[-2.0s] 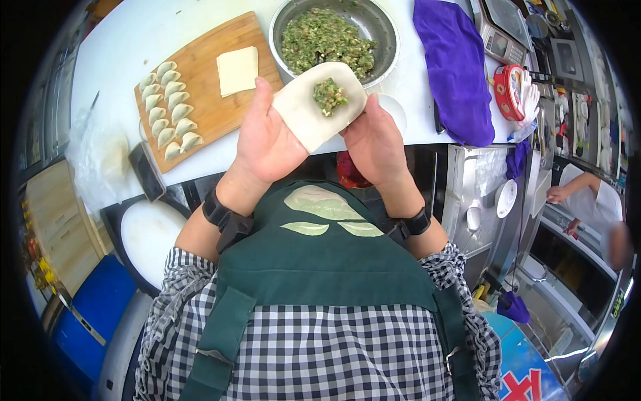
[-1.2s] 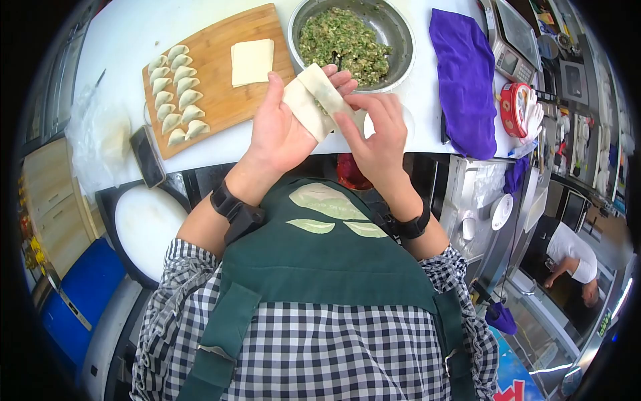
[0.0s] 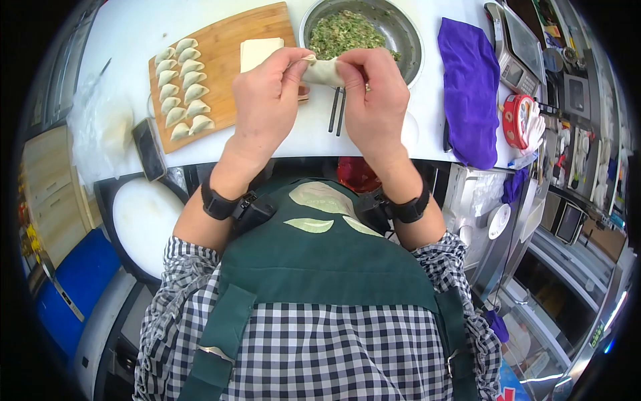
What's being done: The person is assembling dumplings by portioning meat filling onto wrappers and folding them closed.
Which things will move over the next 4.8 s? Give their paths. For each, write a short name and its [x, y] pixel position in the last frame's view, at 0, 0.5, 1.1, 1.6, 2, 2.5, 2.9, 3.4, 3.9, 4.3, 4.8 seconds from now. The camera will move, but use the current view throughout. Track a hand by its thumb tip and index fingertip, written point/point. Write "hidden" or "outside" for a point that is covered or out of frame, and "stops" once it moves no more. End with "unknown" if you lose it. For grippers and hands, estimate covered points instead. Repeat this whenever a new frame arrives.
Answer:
dumpling wrapper folded around filling: [322, 72] [310, 89] [304, 88] [294, 90] [278, 84] [220, 30] stops
dumpling wrapper folded around filling: [260, 52] [260, 52] [260, 52] [260, 52] [260, 52] [260, 52] [258, 51] [256, 57] [265, 44] [299, 21] [286, 11]
left hand: [301, 59]/[307, 52] [298, 75]/[296, 60] [303, 93]/[298, 76] [292, 95]/[289, 79] [265, 83]/[263, 70] [207, 29]/[212, 20] [207, 49]/[203, 26] [240, 80]/[237, 75] [241, 75]/[239, 75] [241, 75]/[236, 72] [221, 37]/[243, 21]
right hand: [344, 64]/[347, 62] [316, 76]/[317, 67] [312, 75]/[314, 69] [290, 77]/[293, 68] [285, 58]/[281, 50] [253, 73]/[253, 65] [245, 79]/[246, 68] [251, 65]/[254, 66] [268, 25]/[267, 31] outside outside

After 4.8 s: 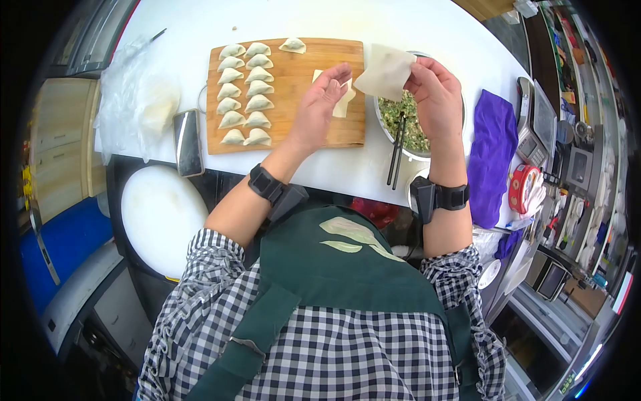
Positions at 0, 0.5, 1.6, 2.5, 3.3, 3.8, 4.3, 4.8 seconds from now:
dumpling wrapper folded around filling: [386, 72] [334, 117] [359, 154] [374, 135] [430, 105] [391, 101] [378, 111] [369, 122]
pair of black chopsticks: [397, 151] [397, 151] [432, 148] [447, 156] [425, 157] [410, 158] stops
left hand: [335, 76]/[345, 63] [312, 93]/[347, 84] [357, 130]/[373, 137] [367, 109]/[384, 115] [409, 81]/[428, 88] [382, 78]/[397, 82] [379, 88]/[381, 87] [365, 104]/[361, 96]
right hand: [411, 61]/[403, 61] [422, 141]/[418, 123] [432, 139]/[432, 139] [464, 152]/[454, 150] [451, 169]/[450, 167] [486, 161]/[488, 150] [529, 165]/[531, 163] [533, 158]/[533, 157]

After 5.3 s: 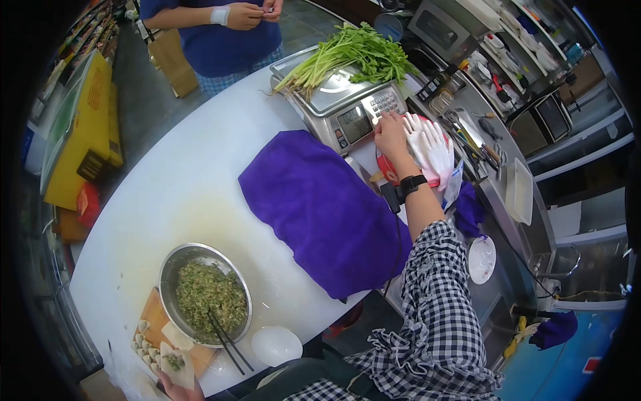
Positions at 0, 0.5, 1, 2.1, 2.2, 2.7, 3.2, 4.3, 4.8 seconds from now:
dumpling wrapper folded around filling: [176, 365] [184, 349] [189, 371] [207, 389] [205, 391] [203, 390] [194, 393] [215, 396] [217, 393]
left hand: [156, 367]/[160, 350] [158, 353]/[168, 333] [161, 371]/[175, 349] [175, 384]/[197, 371] [173, 386]/[193, 375] [170, 386]/[187, 370] [167, 394]/[181, 376] [181, 395]/[202, 377] [184, 388]/[207, 376]
right hand: [380, 128]/[379, 128] [324, 199]/[320, 191] [281, 381]/[266, 354] [277, 371]/[271, 359] [277, 371]/[271, 362] [281, 385]/[277, 375] [274, 369]/[269, 357] [286, 377]/[278, 355] [283, 374]/[274, 354]

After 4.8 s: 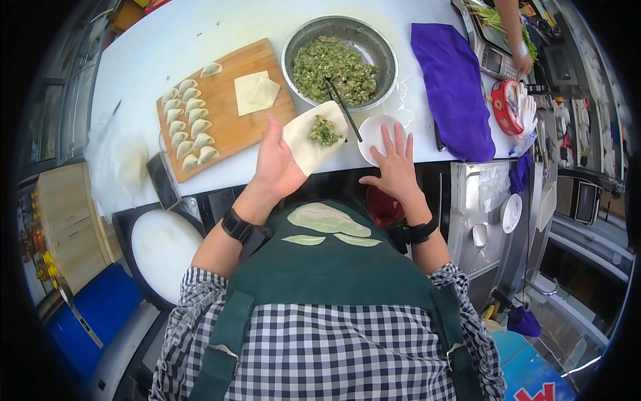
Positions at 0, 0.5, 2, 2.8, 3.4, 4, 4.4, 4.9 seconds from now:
dumpling wrapper folded around filling: [317, 135] [332, 140] [339, 136] [319, 115] [313, 118] [306, 124] [293, 125] [299, 111]
left hand: [270, 109]/[326, 107] [300, 109]/[351, 112] [299, 105]/[350, 110] [264, 92]/[323, 82] [269, 95]/[317, 86] [268, 98]/[314, 90] [292, 98]/[308, 89] [278, 102]/[292, 95]
right hand: [364, 177]/[374, 148] [324, 187]/[323, 132] [329, 158]/[343, 111] [335, 178]/[333, 138] [342, 111]/[332, 93] [325, 142]/[319, 116] [319, 141]/[314, 129] [324, 105]/[324, 106]

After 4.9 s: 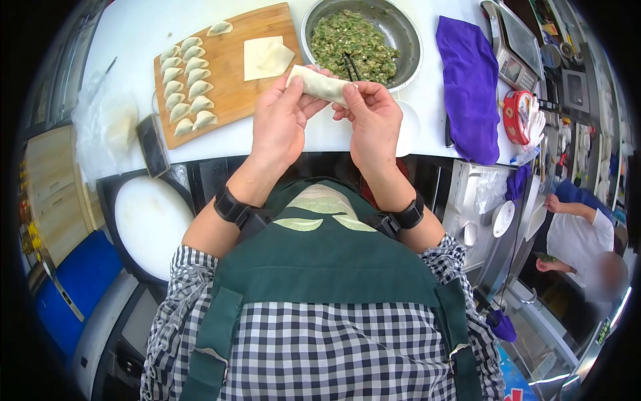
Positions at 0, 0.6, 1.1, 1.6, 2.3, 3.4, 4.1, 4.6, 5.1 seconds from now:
dumpling wrapper folded around filling: [320, 85] [299, 99] [289, 106] [288, 109] [288, 111] [213, 42] stops
square dumpling wrapper: [275, 57] [275, 57] [275, 57] [275, 57] [275, 57] [275, 57] [264, 57] [226, 74] [261, 96]
left hand: [298, 72]/[314, 66] [283, 88]/[291, 81] [293, 110]/[288, 84] [296, 118]/[294, 99] [295, 119]/[292, 99] [211, 44]/[213, 34] [255, 86]/[260, 78] [202, 72]/[261, 60] [201, 57]/[285, 44]
right hand: [350, 83]/[349, 83] [313, 85]/[310, 82] [303, 103]/[305, 97] [298, 101]/[301, 96] [294, 100]/[297, 91] [266, 81]/[268, 71] [274, 38]/[276, 38] [244, 70]/[240, 66] [284, 71]/[291, 62]

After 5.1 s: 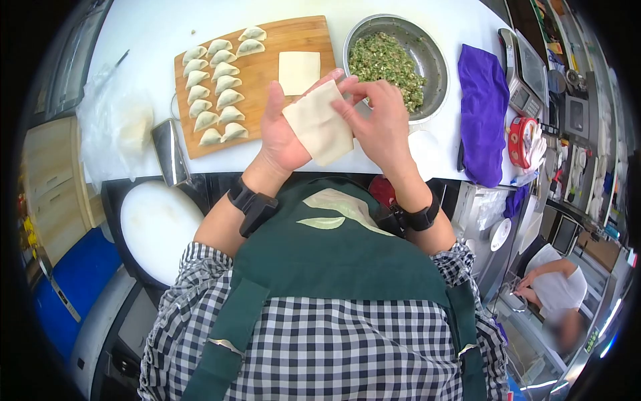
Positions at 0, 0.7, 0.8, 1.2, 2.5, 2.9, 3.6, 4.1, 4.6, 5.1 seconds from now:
square dumpling wrapper: [319, 122] [363, 135] [362, 152] [355, 135] [351, 118] [350, 118] [349, 118] [348, 118] [345, 118] [342, 117]
pair of black chopsticks: [391, 108] [391, 108] [391, 108] hidden [424, 118] [421, 133] [433, 133] [422, 137] [396, 156] [405, 149]
left hand: [266, 74]/[344, 72] [341, 102]/[361, 104] [342, 115]/[371, 111] [337, 124]/[357, 110] [330, 93]/[354, 97] unknown
right hand: [343, 102]/[351, 94] [365, 110]/[364, 104] [350, 131]/[348, 125] [377, 110]/[369, 100] [423, 108]/[415, 107] [426, 124]/[414, 122] [438, 127]/[432, 122] [428, 126]/[419, 124] [394, 158]/[396, 149] [402, 149]/[405, 146]

